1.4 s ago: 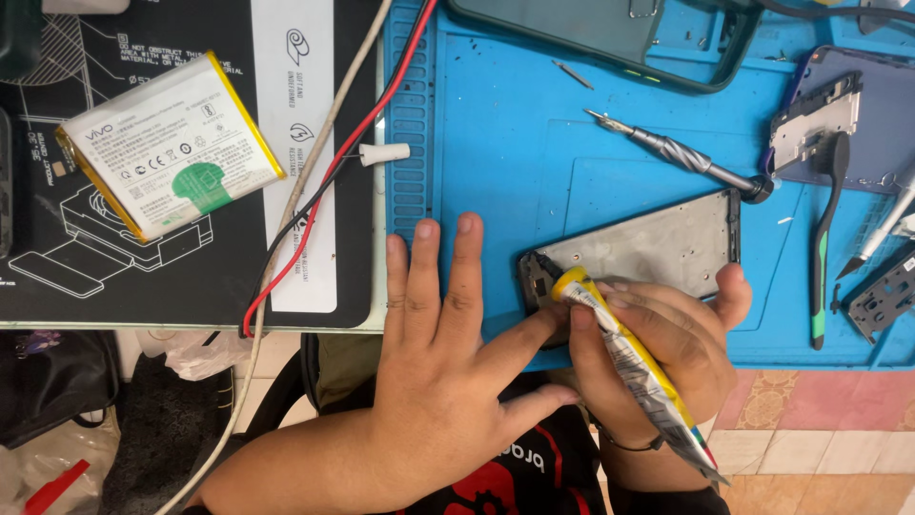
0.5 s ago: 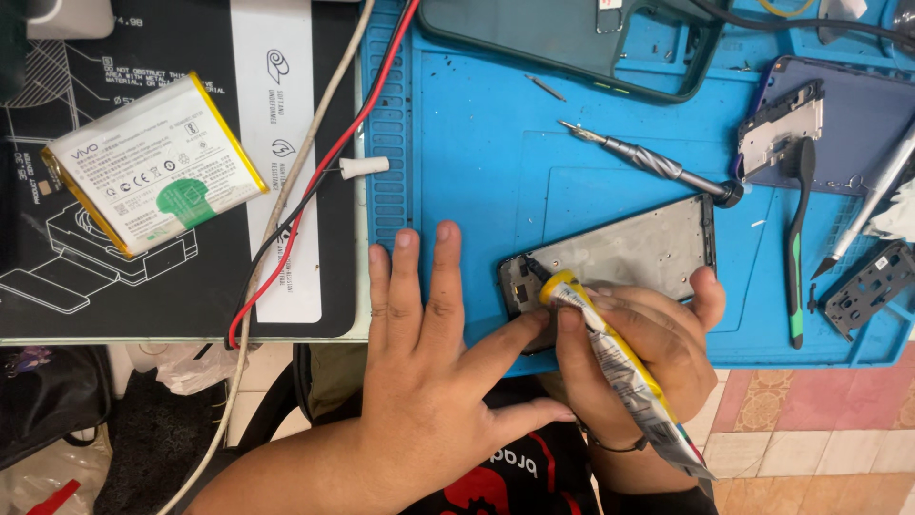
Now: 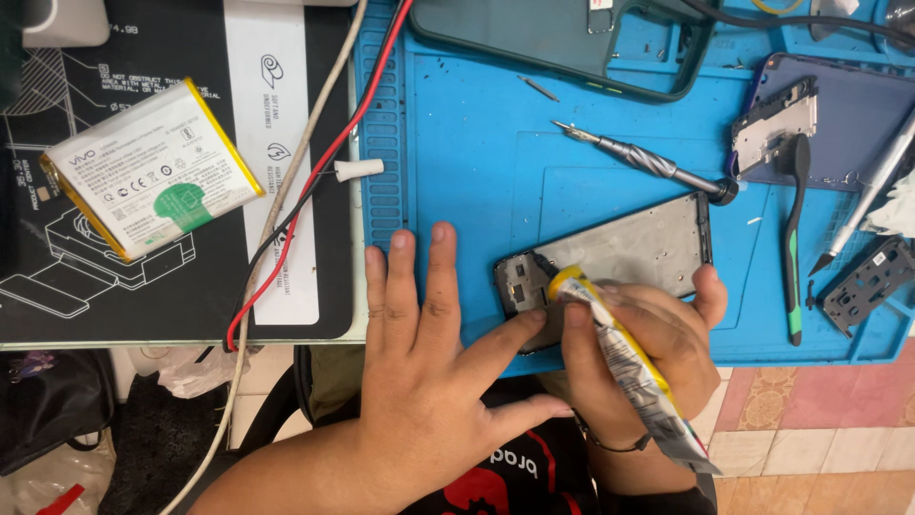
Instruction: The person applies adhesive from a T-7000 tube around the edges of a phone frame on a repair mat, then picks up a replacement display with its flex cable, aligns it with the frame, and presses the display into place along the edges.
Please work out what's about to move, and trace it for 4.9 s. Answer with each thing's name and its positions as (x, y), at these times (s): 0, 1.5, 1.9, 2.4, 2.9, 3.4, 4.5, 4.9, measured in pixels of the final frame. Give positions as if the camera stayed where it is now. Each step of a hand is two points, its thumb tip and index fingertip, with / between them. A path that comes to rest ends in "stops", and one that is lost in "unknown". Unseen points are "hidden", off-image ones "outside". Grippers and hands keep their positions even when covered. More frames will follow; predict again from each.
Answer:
yellow T-7000 adhesive tube: (626, 362) (659, 288) (647, 283) (651, 268) (736, 304) (765, 346) (721, 314) (725, 294)
left hand: (565, 409)/(540, 313) (546, 348)/(515, 245) (532, 342)/(499, 245) (512, 331)/(478, 237) (569, 366)/(540, 276) (585, 392)/(547, 311) (571, 366)/(540, 283) unknown
right hand: (576, 297)/(618, 307) (594, 222)/(641, 222) (592, 215)/(640, 218) (592, 202)/(630, 209) (665, 235)/(701, 249) (692, 277)/(739, 292) (654, 248)/(696, 264) (656, 229)/(696, 245)

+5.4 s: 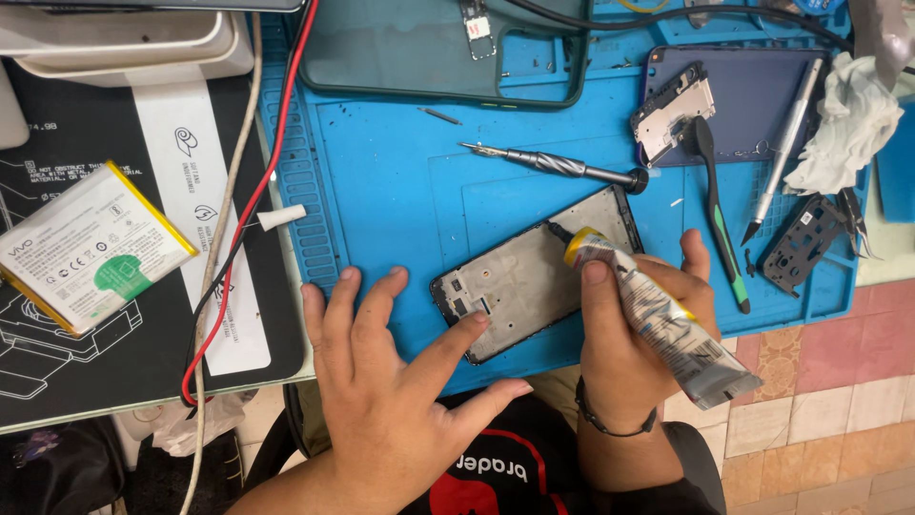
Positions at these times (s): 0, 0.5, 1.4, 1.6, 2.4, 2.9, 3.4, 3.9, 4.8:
yellow T-7000 adhesive tube: (653, 310) (627, 282) (566, 207) (569, 191) (527, 168) (499, 181) (474, 186) (490, 185) (553, 169)
left hand: (520, 389)/(475, 322) (485, 370)/(439, 306) (420, 305)/(375, 242) (412, 291)/(367, 228) (370, 265)/(329, 207) (339, 275)/(296, 219) (321, 279)/(278, 224) (336, 281)/(296, 222) (338, 251)/(294, 191)
right hand: (592, 263)/(626, 270) (568, 237)/(589, 242) (515, 169)/(534, 173) (517, 153)/(536, 156) (483, 126)/(499, 136) (455, 139)/(470, 150) (431, 146)/(449, 155) (450, 142)/(466, 149) (517, 139)/(545, 141)

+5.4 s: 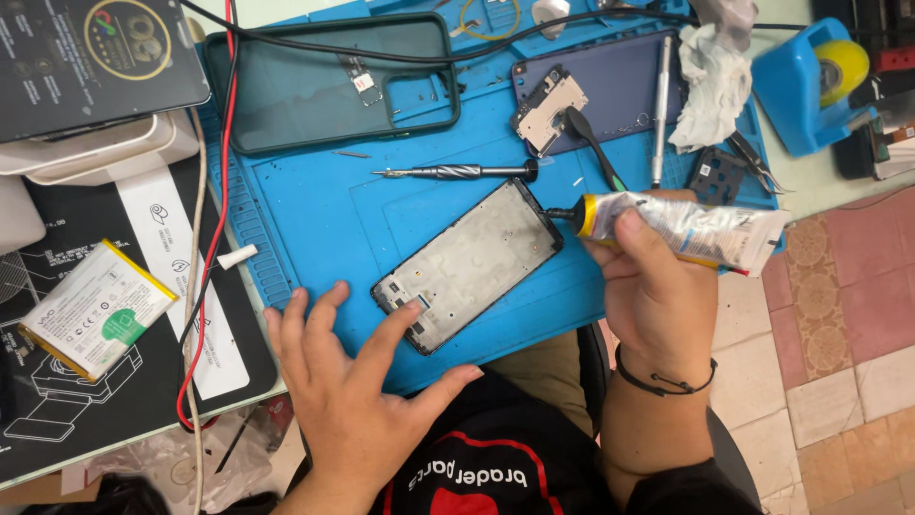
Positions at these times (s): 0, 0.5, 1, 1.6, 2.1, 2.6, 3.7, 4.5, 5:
yellow T-7000 adhesive tube: (676, 229) (674, 270) (742, 279) (674, 282) (593, 296) (580, 295) (569, 281) (580, 295) (600, 263)
small white tube cap: (237, 256) (237, 256) (265, 241) (309, 284) (393, 289) (394, 289) (395, 285) (408, 284) (444, 289)
phone frame with grey metal plate: (467, 266) (468, 289) (443, 215) stops
left hand: (466, 369)/(406, 309) (465, 399)/(399, 337) (269, 291)/(265, 259) (320, 336)/(296, 281) (382, 357)/(351, 361) (374, 350)/(345, 366) (373, 336)/(327, 340) (400, 321)/(361, 322) (398, 335)/(368, 326)
right hand: (632, 218)/(634, 201) (643, 280)/(647, 260) (722, 295)/(715, 284) (640, 309)/(634, 278) (554, 326)/(545, 289) (533, 325)/(528, 287) (525, 300)/(515, 257) (520, 308)/(530, 268) (477, 304)/(483, 279)

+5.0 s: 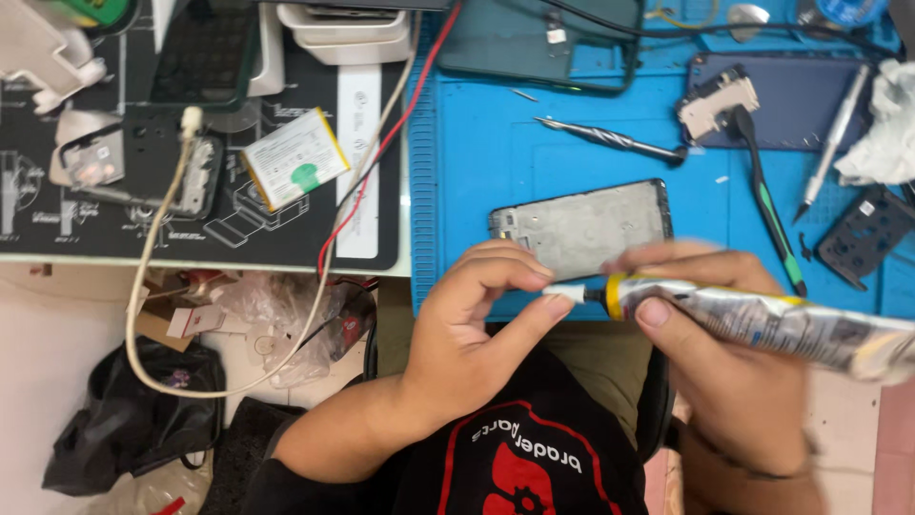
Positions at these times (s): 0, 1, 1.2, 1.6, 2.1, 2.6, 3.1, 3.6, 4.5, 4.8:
yellow T-7000 adhesive tube: (751, 318) (314, 139) stops
small white tube cap: (563, 293) (364, 57) stops
left hand: (551, 308)/(532, 290) (459, 467)/(396, 407) (466, 476)/(431, 422) (475, 491)/(447, 436) (496, 483)/(470, 433) (512, 455)/(490, 414) (499, 445)/(482, 411) (476, 288)/(468, 297) (447, 119)/(446, 115) (453, 121)/(448, 115)
right hand: (642, 304)/(653, 285) (368, 322)/(356, 299) (546, 424)/(463, 316) (556, 444)/(546, 422) (605, 442)/(567, 426) (662, 437)/(612, 440) (647, 388)/(592, 410) (787, 263)/(757, 253) (788, 120)/(785, 113) (788, 127)/(785, 117)

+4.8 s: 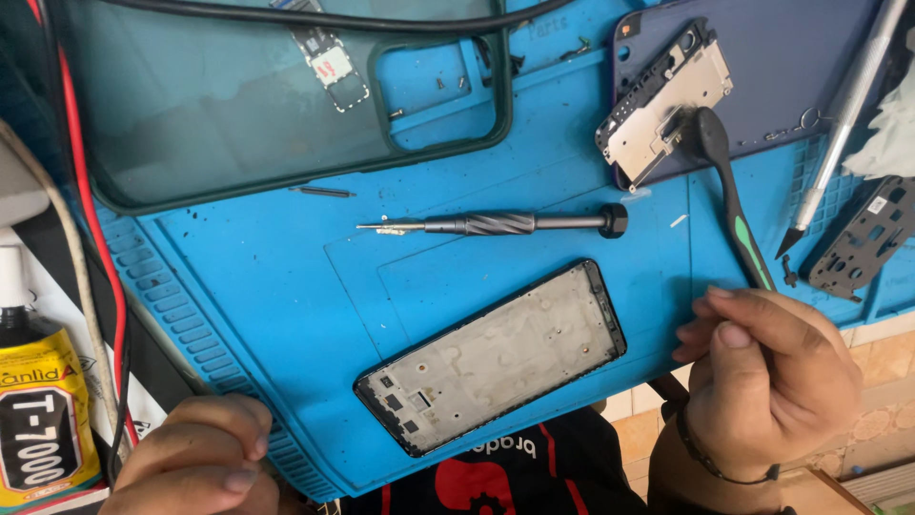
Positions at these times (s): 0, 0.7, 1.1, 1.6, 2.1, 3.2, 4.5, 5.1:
silver craft knife: (844, 122) (844, 122) (844, 122) (755, 155) (693, 225) (687, 175) (654, 163) (661, 170)
left hand: (239, 505)/(228, 474) outside/(253, 503) outside outside outside outside outside outside
right hand: (737, 316)/(732, 297) (733, 372)/(725, 356) (847, 461)/(860, 463) (797, 353)/(854, 375) outside (606, 411)/(623, 375) (563, 391)/(576, 359) (550, 405)/(578, 382)

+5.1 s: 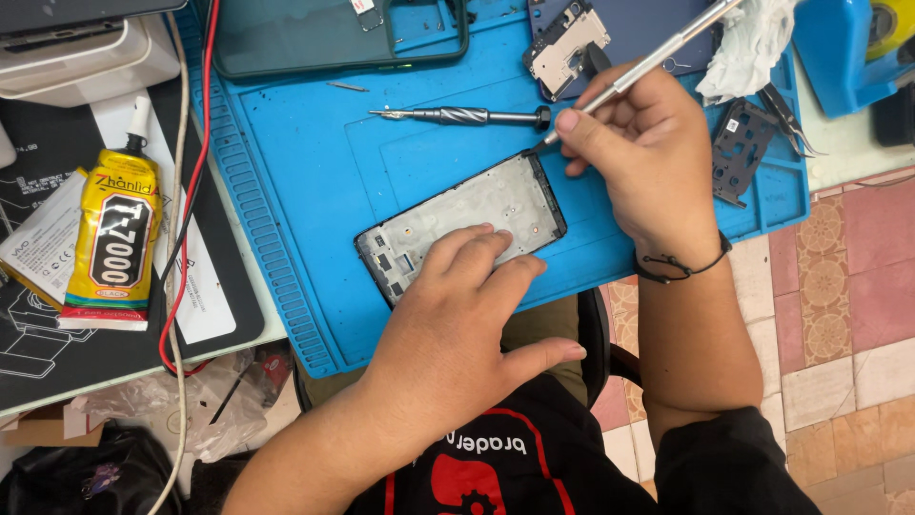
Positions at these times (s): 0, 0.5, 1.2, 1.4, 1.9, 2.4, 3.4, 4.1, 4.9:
silver craft knife: (635, 73) (655, 85) (655, 94) (645, 97) (595, 88) (506, 126) (434, 189) (872, 342) (870, 347)
left hand: (574, 358)/(533, 264) (582, 363)/(542, 273) (581, 374)/(541, 284) (580, 373)/(540, 283) (572, 375)/(534, 280) (554, 374)/(510, 285) (545, 405)/(506, 341) (561, 399)/(529, 331) (570, 389)/(541, 322)
right hand: (566, 118)/(584, 99) (581, 128)/(599, 106) (582, 136)/(595, 112) (569, 138)/(588, 115) (523, 152)/(541, 123) (449, 182)/(467, 159) (398, 249)/(408, 218) (844, 303)/(849, 293) (846, 317)/(845, 311)

